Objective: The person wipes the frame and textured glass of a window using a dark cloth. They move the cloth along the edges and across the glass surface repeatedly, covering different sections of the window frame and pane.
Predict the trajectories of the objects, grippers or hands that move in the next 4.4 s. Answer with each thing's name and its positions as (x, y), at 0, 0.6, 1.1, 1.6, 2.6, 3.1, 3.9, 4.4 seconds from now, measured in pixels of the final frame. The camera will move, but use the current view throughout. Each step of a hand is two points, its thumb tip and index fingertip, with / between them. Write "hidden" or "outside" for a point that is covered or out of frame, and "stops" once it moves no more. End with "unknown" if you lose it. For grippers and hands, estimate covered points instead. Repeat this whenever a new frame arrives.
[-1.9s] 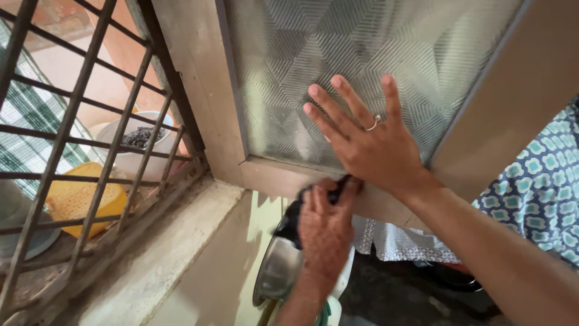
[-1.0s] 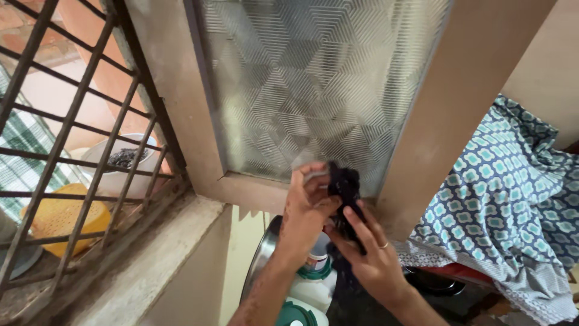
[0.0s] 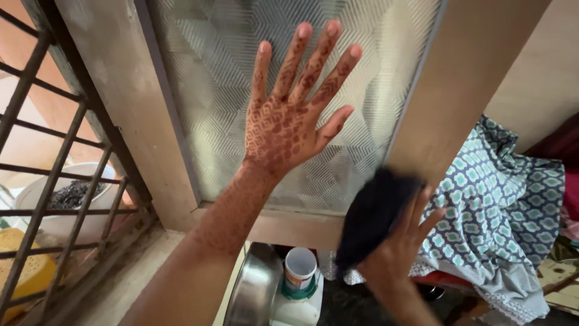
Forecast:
dark cloth: (376, 214) (401, 217) (388, 194) (359, 231) (438, 158) (415, 179) outside outside
left hand: (354, 106)/(358, 48) (346, 111)/(348, 55) (345, 111)/(348, 56) (344, 113)/(347, 57) (345, 116)/(349, 61) (346, 114)/(349, 57) outside unknown
right hand: (359, 223)/(384, 194) (390, 236)/(416, 200) (380, 209)/(403, 184) (346, 247)/(353, 221) (428, 178)/(455, 147) (410, 205)/(428, 181) (476, 5)/outside outside

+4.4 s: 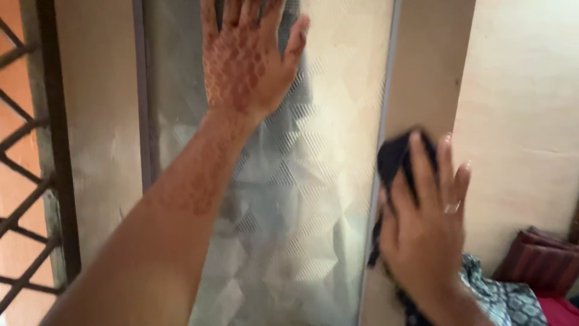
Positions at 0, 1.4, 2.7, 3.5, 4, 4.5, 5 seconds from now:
dark cloth: (396, 177) (410, 148) (427, 57) outside outside outside outside
right hand: (384, 191)/(396, 165) (404, 178)/(417, 148) outside outside outside outside outside

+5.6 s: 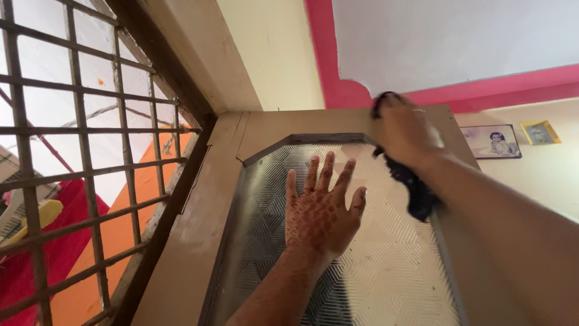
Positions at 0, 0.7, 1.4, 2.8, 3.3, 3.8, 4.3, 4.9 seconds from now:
dark cloth: (407, 177) (404, 187) (423, 186) (468, 194) (443, 184) (314, 178) (451, 160) (463, 163)
left hand: (363, 191)/(350, 157) (365, 199)/(351, 166) (362, 194)/(345, 158) (322, 188)/(311, 153) (316, 185)/(306, 153) (308, 186)/(297, 154) stops
right hand: (387, 127)/(386, 114) (379, 139)/(380, 124) (403, 128)/(405, 117) (426, 141)/(424, 118) (413, 134)/(413, 126) (304, 136)/(303, 112) (429, 118)/(437, 116) (429, 118)/(431, 106)

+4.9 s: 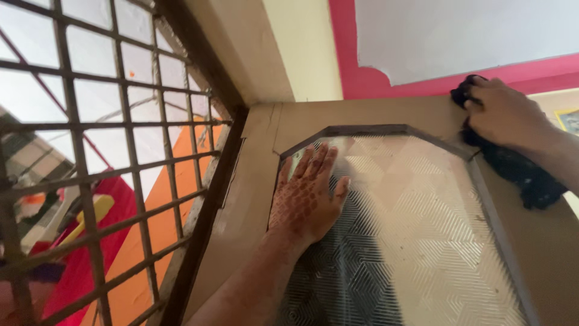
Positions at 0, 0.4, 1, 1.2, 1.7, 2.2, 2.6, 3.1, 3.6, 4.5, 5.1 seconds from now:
dark cloth: (508, 156) (528, 188) (467, 161) (401, 167) (490, 169) (517, 176) (510, 189) (435, 165) (376, 165) (309, 164) (320, 171)
right hand: (470, 108)/(471, 95) (483, 128)/(488, 118) (441, 120)/(458, 103) (384, 118)/(387, 103) (461, 121)/(465, 116) (483, 130)/(471, 115) (502, 173)/(473, 146) (409, 110)/(412, 106) (363, 114)/(375, 94) (290, 127)/(293, 122) (320, 105)/(306, 109)

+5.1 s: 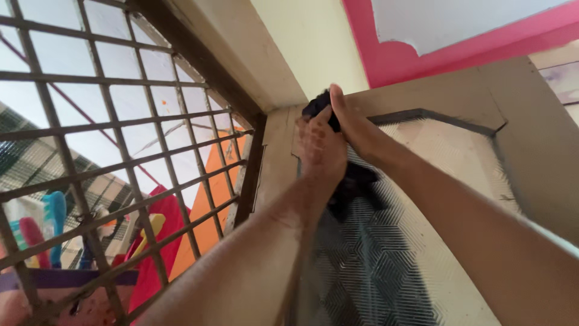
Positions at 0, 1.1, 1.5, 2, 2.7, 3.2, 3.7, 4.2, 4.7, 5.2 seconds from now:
dark cloth: (346, 168) (323, 116) (300, 111) (479, 64) (275, 140) (293, 304) (312, 245) outside outside hidden
left hand: (336, 131)/(324, 102) (322, 123)/(313, 121) (311, 122)/(300, 124) (444, 93)/(440, 83) (280, 140)/(263, 132) outside/(280, 288) (290, 280)/(302, 238) outside outside unknown
right hand: (333, 104)/(320, 109) (332, 191)/(339, 149) (330, 191)/(348, 146) (329, 195)/(351, 150) (336, 189)/(355, 149) (324, 238)/(326, 191) (332, 307)/(321, 256) outside outside unknown

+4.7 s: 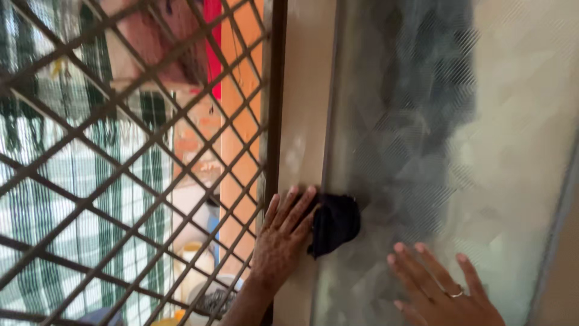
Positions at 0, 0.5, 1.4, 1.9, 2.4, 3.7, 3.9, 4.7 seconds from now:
dark cloth: (333, 222) outside outside outside outside outside outside outside
left hand: (308, 233)/(313, 208) outside outside outside outside outside outside outside
right hand: (395, 294)/(392, 252) (395, 312)/(396, 269) outside/(395, 283) outside outside outside outside outside

